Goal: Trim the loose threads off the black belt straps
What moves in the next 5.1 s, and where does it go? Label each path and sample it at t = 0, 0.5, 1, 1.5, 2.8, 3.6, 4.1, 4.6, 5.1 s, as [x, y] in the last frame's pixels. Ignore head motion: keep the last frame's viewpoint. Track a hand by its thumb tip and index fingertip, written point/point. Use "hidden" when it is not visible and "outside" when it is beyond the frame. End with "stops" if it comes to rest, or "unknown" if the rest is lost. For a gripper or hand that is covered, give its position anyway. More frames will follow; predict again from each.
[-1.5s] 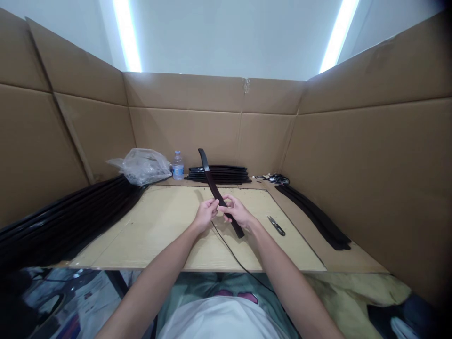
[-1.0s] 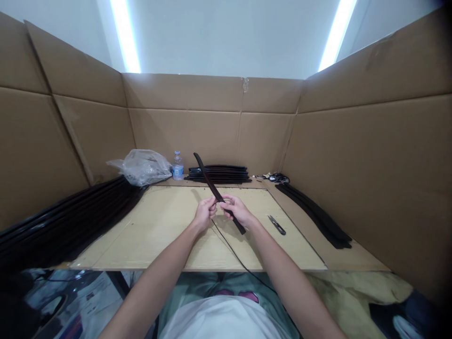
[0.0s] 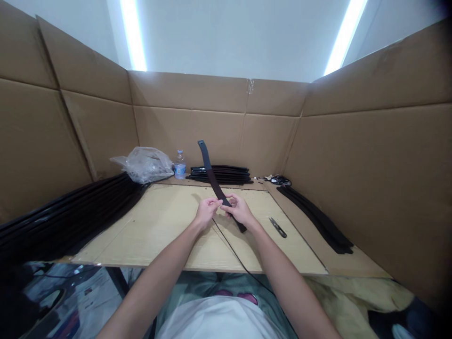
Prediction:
right hand: [221, 208]/[224, 198] [223, 205]/[226, 201] [225, 197]/[227, 203] [225, 199]/[222, 204] [226, 197]/[227, 203] [224, 200]/[228, 203] [221, 209]/[223, 205] [221, 209]/[221, 199] [224, 201]/[224, 202]

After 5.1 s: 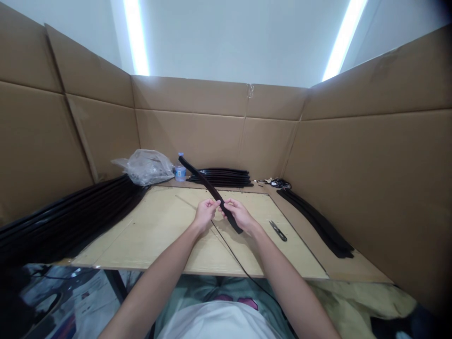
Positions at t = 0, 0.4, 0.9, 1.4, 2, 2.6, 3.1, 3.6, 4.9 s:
left hand: [220, 201]/[214, 208] [222, 204]/[217, 209] [222, 204]/[216, 207] [223, 204]/[222, 210] [223, 204]/[222, 207] [222, 204]/[217, 209] [221, 203]/[216, 207] [223, 206]/[222, 208] [224, 205]/[223, 202]
right hand: [224, 204]/[224, 205] [222, 214]/[225, 210] [221, 211]/[221, 202] [223, 206]/[226, 207] [226, 198]/[224, 207] [221, 211]/[221, 207] [224, 205]/[227, 205] [220, 214]/[223, 208] [224, 201]/[225, 209]

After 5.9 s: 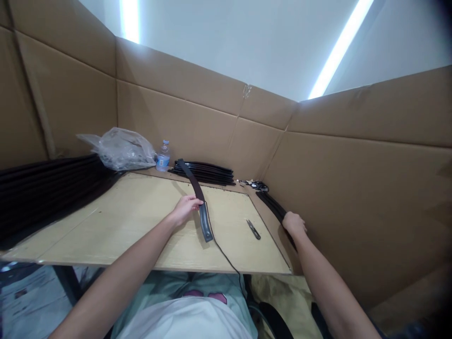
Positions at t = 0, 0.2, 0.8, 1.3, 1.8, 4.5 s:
black strap with brown wrapped middle: [200, 197] [199, 197] [200, 197] [200, 197] [206, 204] [207, 212]
plain black strap: hidden [282, 217] [256, 210] [214, 213] [230, 218] [227, 221]
black thread snips: [254, 230] [254, 230] [254, 230] [254, 230] [254, 230] [215, 220]
thin dark cord: [227, 259] [227, 259] [228, 260] [210, 223] [220, 221] [248, 257]
left hand: [204, 203]/[203, 202] [203, 203]/[202, 203] [204, 204]/[203, 203] [204, 202]/[204, 200] [210, 214]/[208, 213] [212, 217]/[207, 216]

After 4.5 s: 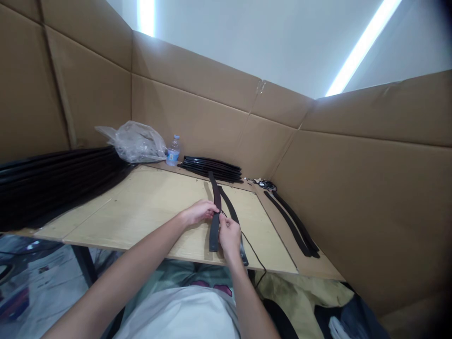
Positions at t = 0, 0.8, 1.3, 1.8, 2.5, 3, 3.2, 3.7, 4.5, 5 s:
black strap with brown wrapped middle: [216, 207] [217, 207] [215, 205] [206, 203] [173, 215] [166, 231] [167, 232] [169, 230] stops
black thread snips: [223, 216] [223, 218] hidden hidden [210, 210] [204, 217] [205, 214] [204, 233] stops
thin dark cord: [255, 253] [256, 255] [251, 247] [246, 240] stops
left hand: [220, 212]/[216, 210] [220, 213]/[215, 210] [219, 211]/[213, 208] [212, 210]/[210, 209] [191, 233]/[193, 220] [191, 240]/[191, 232] [191, 239]/[190, 232] [193, 238]/[191, 230] stops

